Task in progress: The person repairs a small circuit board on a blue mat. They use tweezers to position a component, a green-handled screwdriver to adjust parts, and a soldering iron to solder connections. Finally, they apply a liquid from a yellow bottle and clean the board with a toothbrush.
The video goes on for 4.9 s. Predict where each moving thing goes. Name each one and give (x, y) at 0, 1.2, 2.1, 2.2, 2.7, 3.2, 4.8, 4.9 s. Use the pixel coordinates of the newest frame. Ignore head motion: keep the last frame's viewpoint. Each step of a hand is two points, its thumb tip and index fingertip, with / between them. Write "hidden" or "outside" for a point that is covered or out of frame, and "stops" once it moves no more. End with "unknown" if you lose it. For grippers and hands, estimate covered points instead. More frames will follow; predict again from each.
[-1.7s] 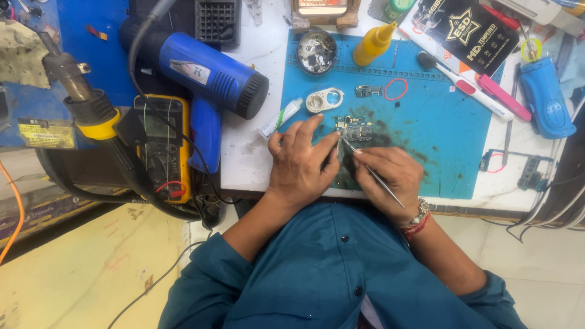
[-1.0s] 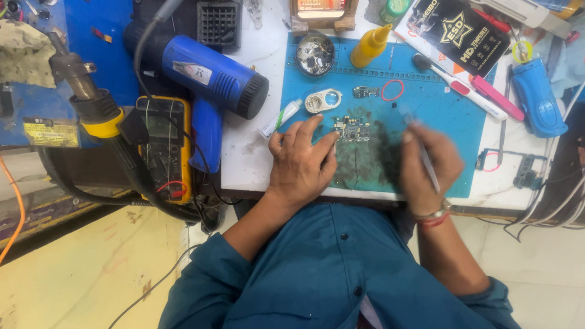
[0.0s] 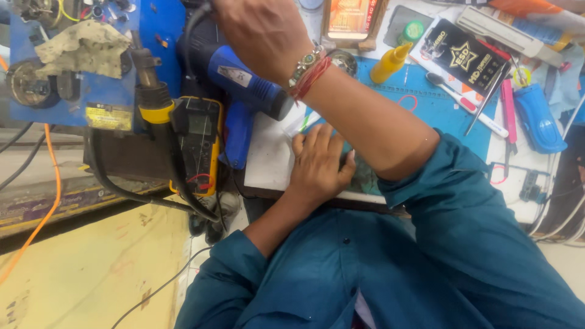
grey corded soldering iron: (207, 9) (458, 167) (471, 171) (470, 171) (454, 191) (400, 168) stops
left hand: (352, 156)/(344, 129) (333, 202)/(337, 192) (355, 152)/(354, 126) (355, 152)/(353, 126) (354, 155)/(351, 130) (353, 154)/(352, 135) stops
right hand: (228, 8)/(228, 4) (451, 154)/(451, 154) (464, 166)/(464, 165) (473, 166)/(463, 171) (442, 186)/(449, 180) (383, 164)/(388, 159) stops

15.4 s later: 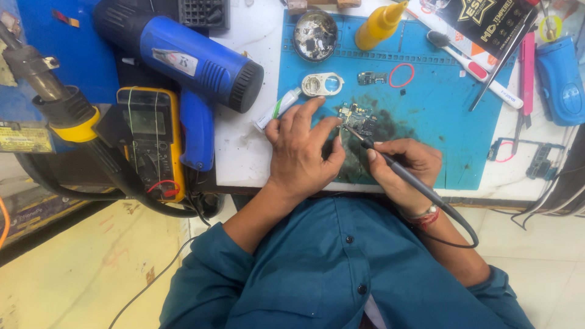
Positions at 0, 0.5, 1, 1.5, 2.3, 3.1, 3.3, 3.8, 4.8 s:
grey corded soldering iron: (390, 163) (391, 163) (391, 162) (390, 163) (394, 141) (405, 153) (408, 147) (392, 156) (389, 157)
left hand: (339, 144)/(337, 124) (339, 143)/(338, 124) (338, 143)/(337, 124) (338, 143)/(337, 124) (339, 143)/(333, 124) (354, 149)/(332, 114) (349, 150)/(335, 116) stops
right hand: (374, 151)/(378, 147) (374, 152)/(378, 148) (373, 152)/(378, 148) (372, 151)/(378, 147) (373, 138)/(384, 112) (391, 144)/(406, 121) (389, 132)/(398, 124) (374, 138)/(382, 137) (370, 139)/(378, 138)

